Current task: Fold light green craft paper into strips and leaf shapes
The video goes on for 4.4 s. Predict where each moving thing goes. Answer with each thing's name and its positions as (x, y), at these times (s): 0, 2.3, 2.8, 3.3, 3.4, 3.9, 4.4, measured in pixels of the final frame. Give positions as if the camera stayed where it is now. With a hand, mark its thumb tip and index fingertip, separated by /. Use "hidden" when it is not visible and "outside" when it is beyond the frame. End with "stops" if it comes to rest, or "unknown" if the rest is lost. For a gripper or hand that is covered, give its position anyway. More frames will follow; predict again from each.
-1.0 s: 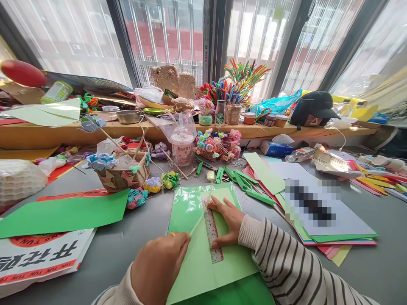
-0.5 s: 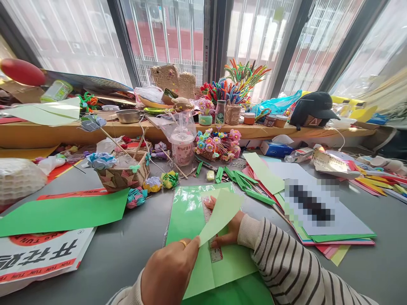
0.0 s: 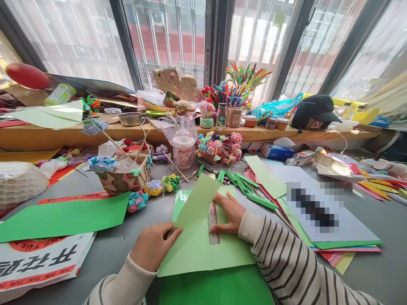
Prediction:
light green creased paper piece: (191, 233) (220, 224) (205, 236) (188, 249) (185, 252) (183, 226) (174, 217)
light green paper strip: (234, 247) (226, 239) stops
small patterned ruler: (214, 222) (214, 254) (213, 237) (213, 240) (216, 249) (220, 245) (230, 250)
left hand: (180, 228)/(173, 246) (186, 258)/(192, 260) unknown
right hand: (213, 235)/(211, 195) (217, 275)/(213, 217) (214, 251)/(211, 215) (218, 259)/(211, 215) (219, 265)/(213, 214) (232, 282)/(226, 216) (227, 287)/(216, 238)

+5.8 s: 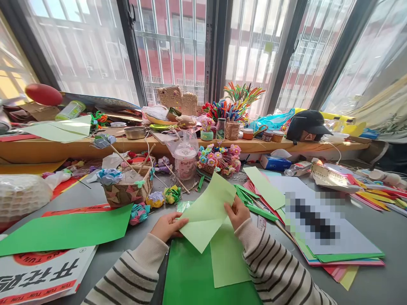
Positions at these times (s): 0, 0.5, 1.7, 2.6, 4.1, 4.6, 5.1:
light green creased paper piece: (207, 213) (198, 215) (213, 236) (214, 236) (213, 263) (211, 270) (197, 244)
left hand: (191, 219)/(188, 217) (183, 206)/(187, 209) (201, 226)/(204, 220) (199, 222)/(201, 222) (203, 237)/(201, 240) (204, 230)/(202, 237) (192, 219)/(190, 223)
right hand: (224, 204)/(224, 192) (220, 217)/(204, 210) (215, 217)/(213, 214) (215, 217)/(214, 214) (211, 230)/(215, 235) (210, 237)/(213, 239) (225, 219)/(228, 223)

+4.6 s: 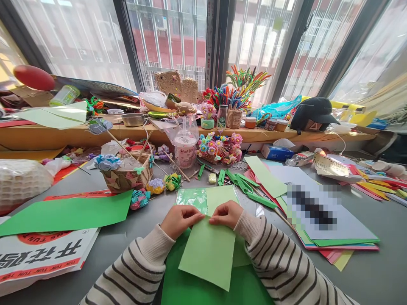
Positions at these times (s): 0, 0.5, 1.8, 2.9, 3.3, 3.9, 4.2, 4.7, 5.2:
light green creased paper piece: (209, 252) (196, 228) (207, 244) (219, 251) (210, 245) (211, 245) (217, 239) (207, 241) (210, 245)
left hand: (203, 216)/(201, 222) (191, 205)/(189, 209) (203, 216)/(201, 220) (208, 221)/(206, 226) (201, 218)/(199, 223) (202, 218)/(202, 222) (194, 209)/(195, 212) (199, 215)/(199, 220) (201, 217)/(201, 221)
right hand: (209, 222)/(212, 224) (224, 205)/(227, 209) (217, 209)/(214, 210) (210, 219)/(208, 219) (217, 215)/(216, 216) (213, 217)/(212, 218) (217, 215)/(216, 215) (220, 211)/(219, 213) (209, 218)/(208, 218)

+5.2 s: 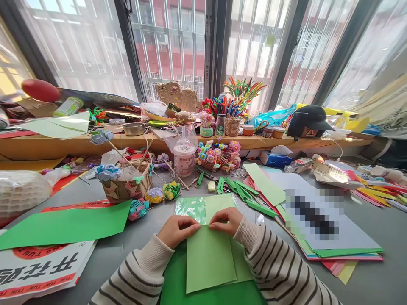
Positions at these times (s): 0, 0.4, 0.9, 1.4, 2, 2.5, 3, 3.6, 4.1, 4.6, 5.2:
light green creased paper piece: (210, 258) (212, 252) (202, 250) (193, 211) (203, 215) (210, 212) (206, 215) (197, 210) (205, 212) (205, 214) (208, 231)
left hand: (200, 227)/(201, 232) (196, 220)/(197, 224) (197, 221)/(197, 226) (177, 203)/(176, 202) (207, 233)/(198, 197) (207, 229)/(207, 201) (207, 228)/(210, 210) (175, 204)/(177, 204) (181, 211)/(182, 208) (180, 210)/(181, 207) (186, 214)/(185, 201)
right hand: (209, 229)/(208, 228) (213, 225)/(212, 225) (217, 219)/(216, 221) (214, 219)/(210, 219) (213, 215)/(211, 220) (211, 225)/(203, 227) (207, 224)/(203, 228) (231, 197)/(231, 202) unknown

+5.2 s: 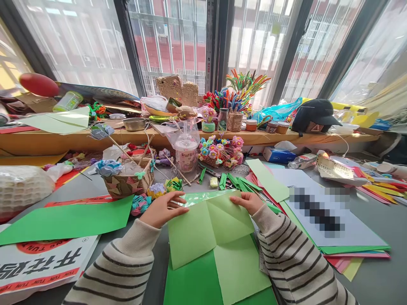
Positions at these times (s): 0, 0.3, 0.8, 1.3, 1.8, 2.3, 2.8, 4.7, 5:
light green creased paper piece: (211, 226) (209, 225) (206, 225) (211, 237) (205, 237) (203, 235) (202, 218) (208, 214) (206, 211)
left hand: (188, 209)/(188, 196) (197, 208)/(193, 215) (199, 198)/(205, 206) (208, 214)/(210, 209) (202, 210)/(197, 215) (198, 208)/(197, 212) (188, 200)/(189, 201) (199, 208)/(202, 191) (197, 212)/(199, 190)
right hand: (231, 197)/(231, 201) (240, 192)/(229, 205) (217, 212)/(221, 217) (216, 215)/(217, 219) (222, 214)/(222, 215) (225, 212)/(225, 214) (224, 206)/(220, 209) (223, 194)/(225, 190) (207, 196)/(208, 191)

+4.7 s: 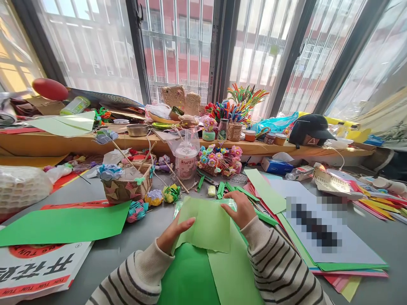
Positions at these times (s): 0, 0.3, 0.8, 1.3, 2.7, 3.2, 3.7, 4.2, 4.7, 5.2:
light green creased paper piece: (205, 224) (203, 220) (203, 218) (210, 210) (217, 216) (219, 219) (221, 227) (222, 225) (222, 225) (208, 203)
left hand: (197, 217)/(200, 200) (194, 221)/(198, 199) (185, 199)/(192, 170) (195, 197)/(202, 201) (208, 198)/(209, 201) (208, 199)/(211, 202) (210, 203)/(212, 207) (211, 202)/(214, 208) (212, 202)/(213, 207) (198, 193)/(198, 195)
right hand: (221, 204)/(223, 200) (205, 205)/(206, 200) (212, 203)/(210, 205) (216, 199)/(209, 197) (216, 199)/(211, 200) (218, 202)/(213, 203) (219, 208)/(213, 207) (219, 206)/(214, 208) (218, 205)/(212, 205) (235, 193)/(233, 193)

